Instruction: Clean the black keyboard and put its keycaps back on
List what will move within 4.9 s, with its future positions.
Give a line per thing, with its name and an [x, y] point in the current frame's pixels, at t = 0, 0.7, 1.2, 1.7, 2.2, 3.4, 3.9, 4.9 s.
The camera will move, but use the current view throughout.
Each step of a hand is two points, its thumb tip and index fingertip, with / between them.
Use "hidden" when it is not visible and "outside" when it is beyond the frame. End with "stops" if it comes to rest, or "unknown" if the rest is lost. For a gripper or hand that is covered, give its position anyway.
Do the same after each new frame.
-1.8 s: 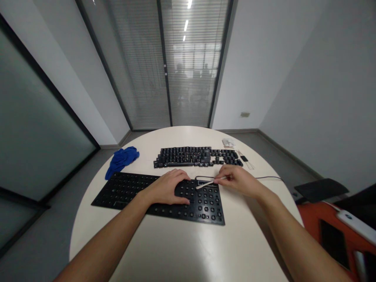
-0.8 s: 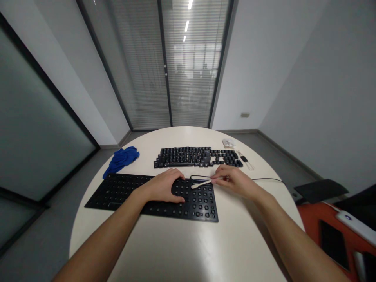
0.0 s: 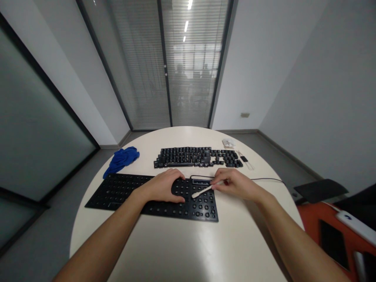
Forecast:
white cleaning swab: [205, 190] [210, 198] [208, 192] [208, 184] [209, 184] [209, 193] [209, 202] [213, 198]
right hand: [213, 187]/[211, 187] [217, 194]/[214, 194] [216, 188]/[214, 189] [215, 181]/[214, 183] [215, 182]/[215, 182] [217, 190]/[214, 189] [216, 197]/[213, 197] [215, 190]/[220, 190]

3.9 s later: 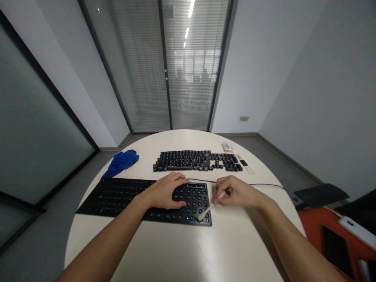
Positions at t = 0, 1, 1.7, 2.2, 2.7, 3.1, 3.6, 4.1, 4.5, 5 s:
black keyboard without keycaps: [149, 201] [149, 201] [149, 201] [149, 201] [152, 200] [156, 200] [157, 201] [172, 200] [172, 201] [183, 200]
white cleaning swab: [210, 208] [214, 203] [215, 188] [214, 185] [207, 182] [207, 189] [208, 199] [208, 192] [209, 189] [210, 186]
left hand: [184, 206]/[192, 184] [184, 206]/[192, 184] [184, 207]/[192, 184] [186, 208]/[191, 184] [190, 208]/[194, 181] [184, 210]/[187, 177] [175, 205]/[179, 182] [191, 204]/[192, 182] [179, 204]/[186, 183] [189, 206]/[194, 182]
right hand: [216, 203]/[214, 203] [216, 195]/[220, 195] [218, 180]/[223, 184] [219, 177]/[220, 181] [215, 179]/[215, 181] [214, 185]/[214, 187] [213, 193]/[213, 194] [213, 188]/[213, 190] [214, 185]/[214, 187] [215, 182]/[215, 184]

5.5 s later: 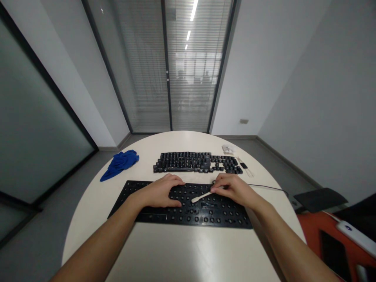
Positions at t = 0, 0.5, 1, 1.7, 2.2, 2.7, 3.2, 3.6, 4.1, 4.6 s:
white cleaning swab: [205, 195] [204, 202] [207, 211] [216, 209] [215, 195] [207, 185] [207, 185] [209, 184] [211, 184] [213, 184]
right hand: [211, 190]/[211, 192] [209, 197]/[210, 198] [210, 204]/[213, 203] [215, 199]/[225, 201] [217, 183]/[226, 190] [215, 179]/[216, 183] [214, 180]/[214, 183] [216, 178]/[216, 181] [221, 178]/[218, 178] [223, 178]/[220, 177]

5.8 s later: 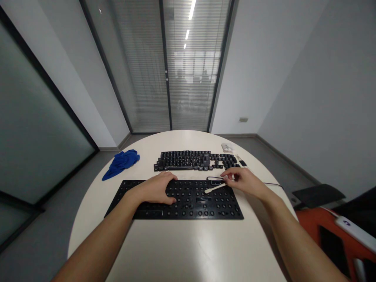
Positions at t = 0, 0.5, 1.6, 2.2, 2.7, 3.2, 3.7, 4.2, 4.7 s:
white cleaning swab: [218, 186] [216, 189] [214, 183] [212, 184] [210, 186] [210, 184] [210, 187] [212, 190] [216, 197]
right hand: [225, 180]/[221, 178] [221, 180]/[218, 180] [219, 175]/[218, 177] [218, 175]/[216, 177] [218, 182]/[216, 185] [221, 179]/[213, 182] [218, 187]/[213, 185] [219, 188]/[214, 187] [220, 194]/[218, 193]

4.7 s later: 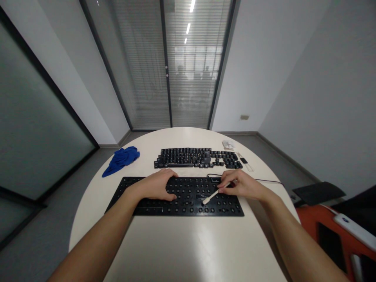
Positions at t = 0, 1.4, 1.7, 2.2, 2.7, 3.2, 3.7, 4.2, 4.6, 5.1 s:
white cleaning swab: [214, 194] [214, 199] [212, 200] [207, 200] [204, 200] [202, 196] [202, 192] [204, 187] [205, 186] [205, 184]
right hand: [219, 191]/[217, 190] [216, 197]/[215, 195] [214, 197]/[214, 195] [211, 197]/[210, 194] [207, 199]/[207, 196] [207, 194]/[207, 193] [208, 190]/[208, 190] [209, 185]/[209, 186] [210, 185]/[210, 186] [211, 181]/[211, 182]

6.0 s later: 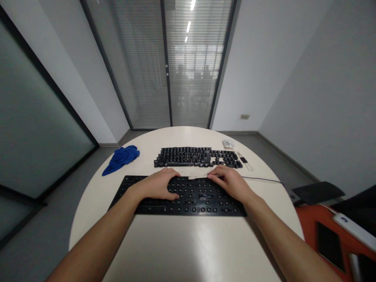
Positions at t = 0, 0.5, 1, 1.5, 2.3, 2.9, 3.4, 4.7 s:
white cleaning swab: [201, 176] [202, 176] [202, 175] [201, 174] [199, 175] [198, 176] [198, 177] [195, 181]

